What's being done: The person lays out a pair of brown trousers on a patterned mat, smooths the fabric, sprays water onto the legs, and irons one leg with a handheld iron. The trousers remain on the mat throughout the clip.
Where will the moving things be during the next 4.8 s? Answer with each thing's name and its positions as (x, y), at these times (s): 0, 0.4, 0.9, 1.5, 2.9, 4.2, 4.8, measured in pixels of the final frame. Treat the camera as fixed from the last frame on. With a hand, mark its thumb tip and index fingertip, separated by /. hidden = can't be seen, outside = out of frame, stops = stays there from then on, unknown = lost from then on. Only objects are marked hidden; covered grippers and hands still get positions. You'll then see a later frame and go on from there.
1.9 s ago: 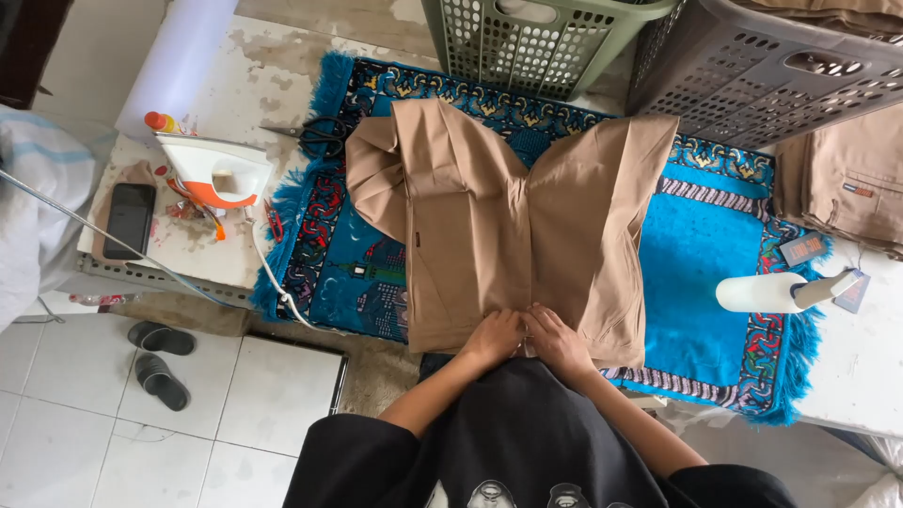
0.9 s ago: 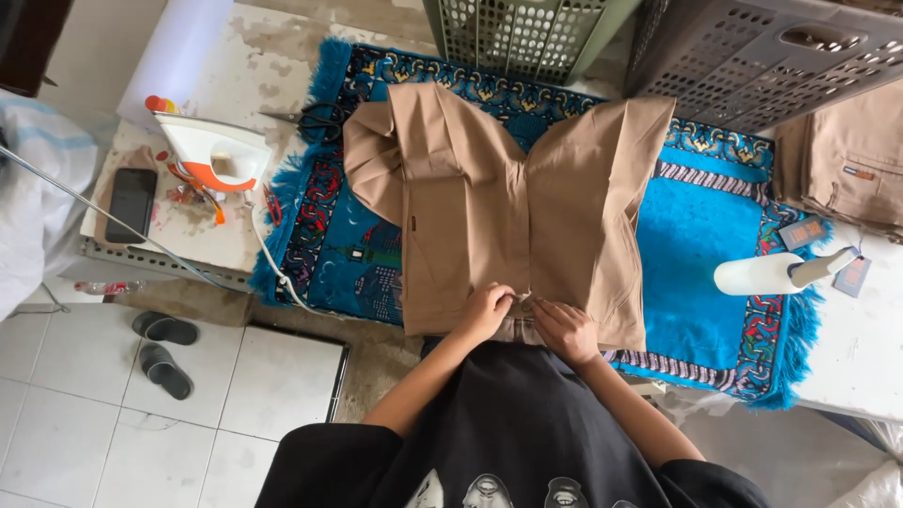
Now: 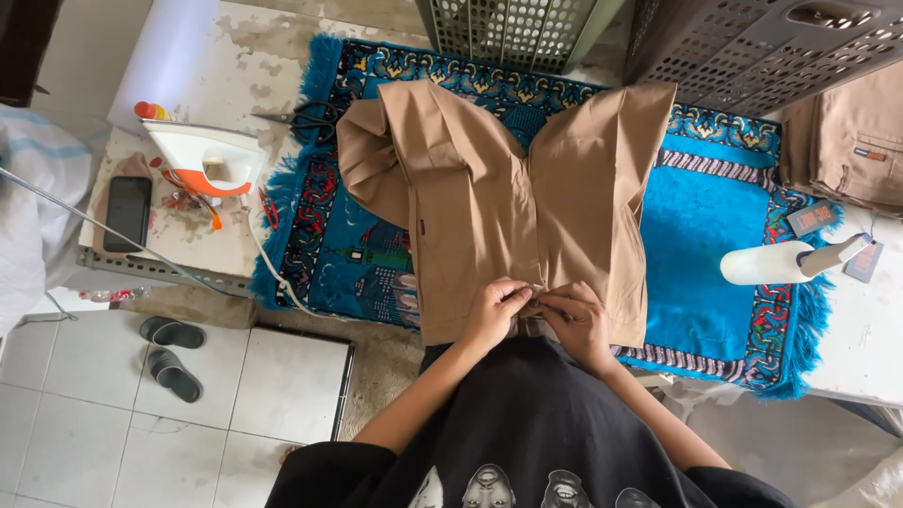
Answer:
brown trousers: (519, 214) (519, 215) (518, 211) (515, 206) (524, 192) (520, 219) (479, 225)
left hand: (534, 291)/(536, 289) (535, 294)/(539, 293) (536, 307)/(535, 299) (533, 297)/(533, 293) (537, 301)/(549, 282) (390, 314)/(391, 305) (309, 271)/(302, 269)
right hand: (540, 306)/(540, 298) (539, 308)/(536, 306) (536, 301)/(536, 285) (539, 295)/(541, 296) (557, 309)/(552, 311) (652, 353)/(653, 307) (560, 361)/(536, 330)

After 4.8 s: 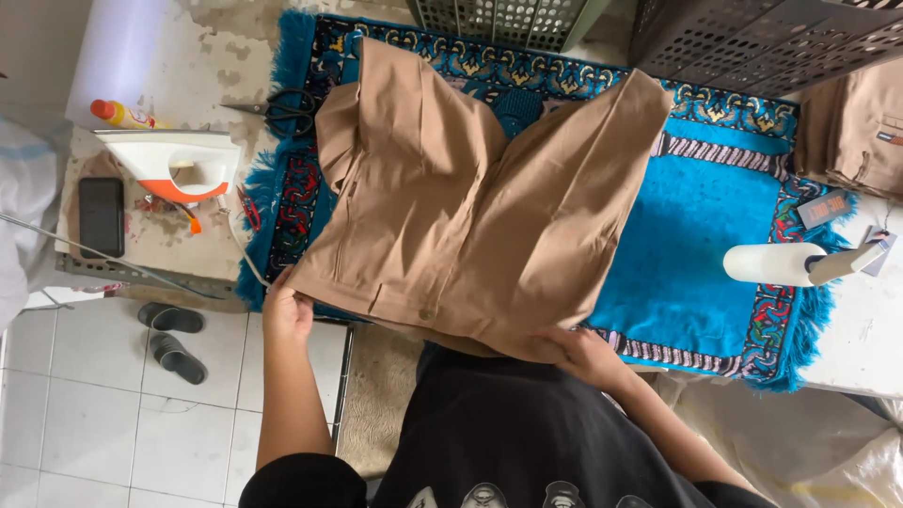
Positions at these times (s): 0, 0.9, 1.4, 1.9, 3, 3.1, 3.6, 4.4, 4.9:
brown trousers: (473, 219) (432, 261) (414, 283) (392, 232) (431, 192) stops
left hand: (298, 267)/(291, 264) (328, 372)/(329, 346) (329, 424)/(339, 395) (297, 366)/(290, 331) (281, 273)/(274, 265) (251, 268)/(241, 269) (342, 271)/(331, 273) (303, 265)/(299, 257) (324, 271)/(330, 262)
right hand: (554, 368)/(531, 331) (613, 243)/(603, 252) (502, 136)/(516, 112) (525, 12)/outside (783, 321)/(784, 346) (779, 313)/(790, 328) (721, 333)/(701, 347) (815, 345)/(833, 342) (739, 359)/(735, 347)

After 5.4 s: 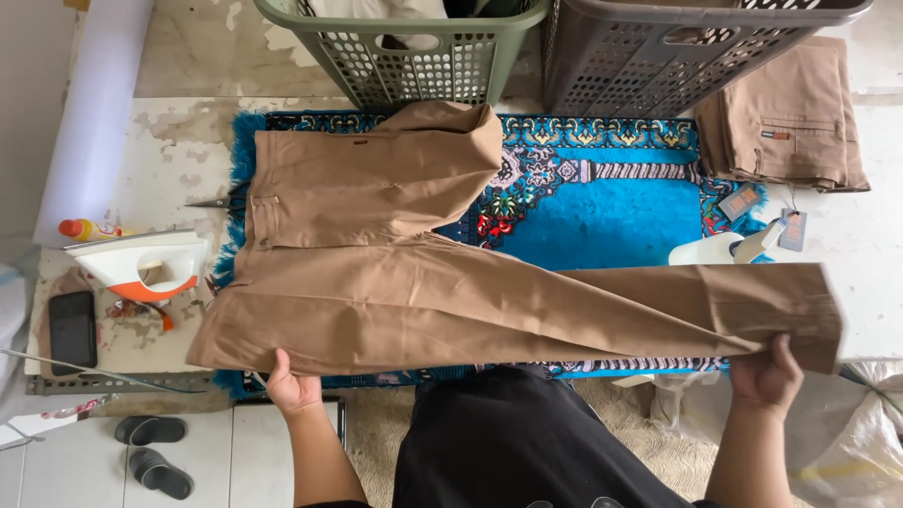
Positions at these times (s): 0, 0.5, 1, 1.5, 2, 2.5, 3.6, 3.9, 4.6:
left hand: (276, 349)/(273, 332) (309, 353)/(309, 365) (368, 343)/(316, 384) (376, 365)/(342, 388) (396, 364)/(363, 389) (431, 362)/(430, 378) (526, 347)/(515, 356) (527, 349)/(515, 357) (501, 364)/(500, 360)
right hand: (782, 332)/(788, 307) (722, 348)/(742, 349) (617, 308)/(619, 294) (632, 259)/(638, 258) (607, 272)/(606, 272) (613, 309)/(623, 292) (618, 324)/(619, 312) (617, 316)/(620, 316) (648, 299)/(661, 302)

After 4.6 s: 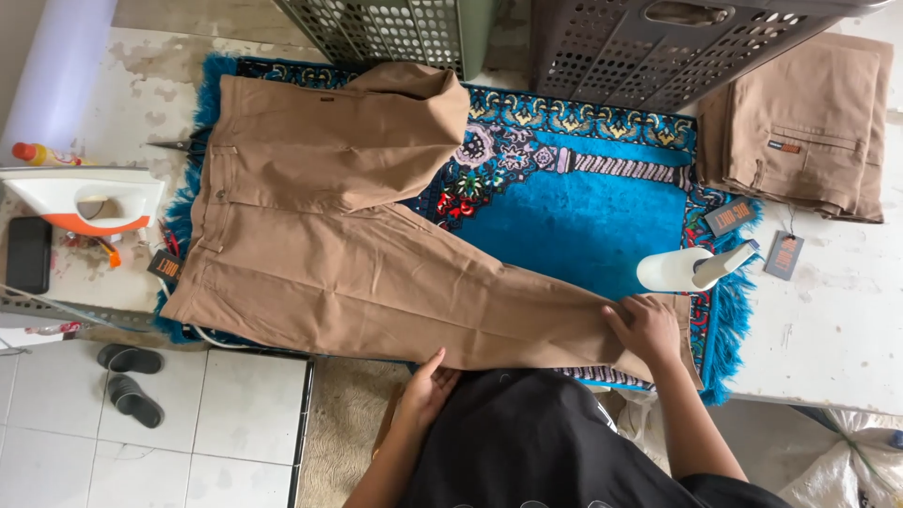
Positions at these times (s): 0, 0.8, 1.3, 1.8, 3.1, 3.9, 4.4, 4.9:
left hand: (442, 351)/(445, 347) (445, 370)/(452, 379) (513, 276)/(517, 245) (510, 251)/(509, 243) (473, 326)/(467, 293) stops
right hand: (604, 308)/(620, 313) (663, 341)/(666, 346) (709, 315)/(733, 319) (725, 336)/(728, 343) (685, 317)/(697, 307) (708, 323)/(752, 305) (703, 347)/(733, 353) (702, 349)/(735, 351)

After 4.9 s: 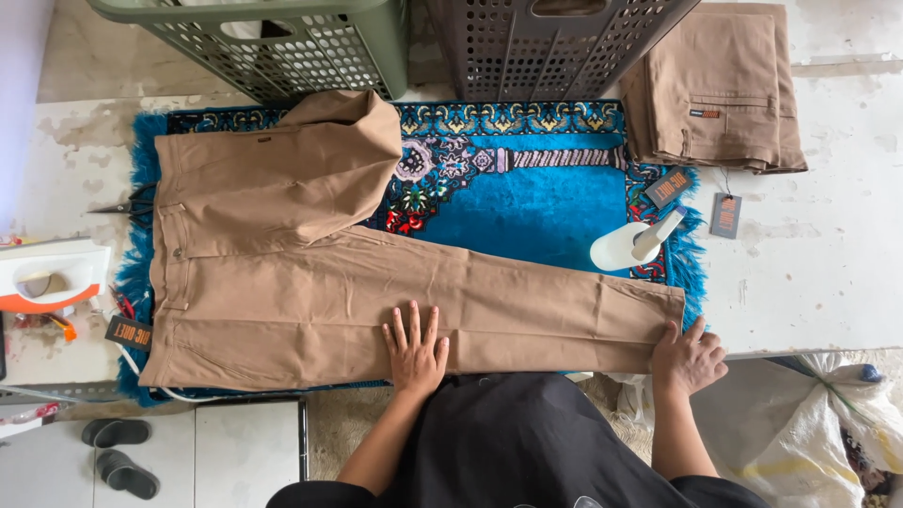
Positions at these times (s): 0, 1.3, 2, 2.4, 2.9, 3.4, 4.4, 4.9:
brown trousers: (313, 260) (317, 259) (319, 259) (319, 256) (317, 252) (315, 257) (301, 261) (296, 254)
left hand: (446, 339)/(435, 308) (372, 314)/(346, 293) (380, 259)/(374, 236) (386, 264)/(373, 239) (371, 356)/(343, 336) (262, 380)/(248, 364) (183, 276)/(180, 277) (179, 261)/(177, 271)
right hand: (671, 321)/(703, 317) (618, 304)/(650, 280) (591, 321)/(601, 290) (590, 320)/(604, 289) (616, 314)/(638, 290) (613, 316)/(657, 301) (440, 352)/(462, 319) (430, 358)/(452, 327)

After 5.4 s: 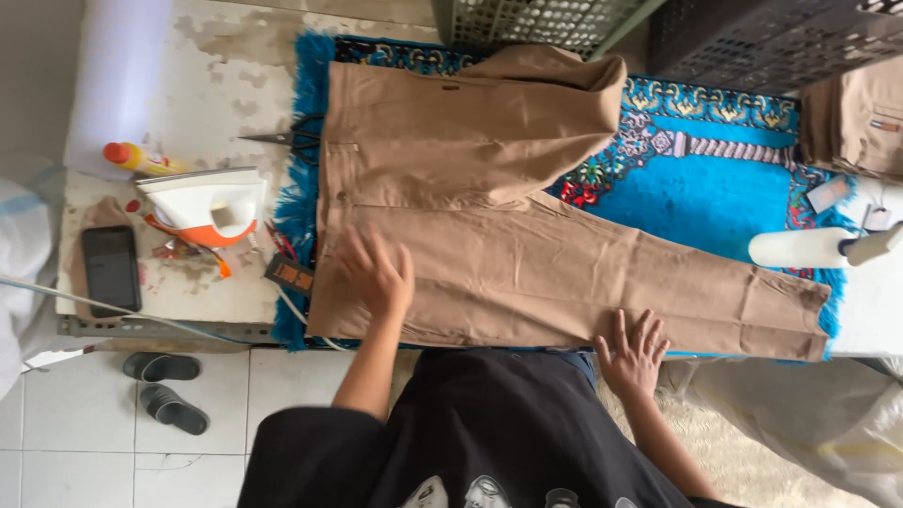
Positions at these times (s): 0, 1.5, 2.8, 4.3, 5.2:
white spray bottle: (815, 248) (815, 248) (650, 369) (663, 383) (673, 374)
left hand: (402, 245)/(371, 225) (423, 325)/(422, 317) (512, 335)/(495, 330) (551, 315)/(545, 308) (527, 321)/(528, 330)
right hand: (596, 337)/(619, 310) (778, 270)/(860, 231) (633, 380)/(634, 364) (642, 390)/(655, 377) (656, 372)/(663, 356)

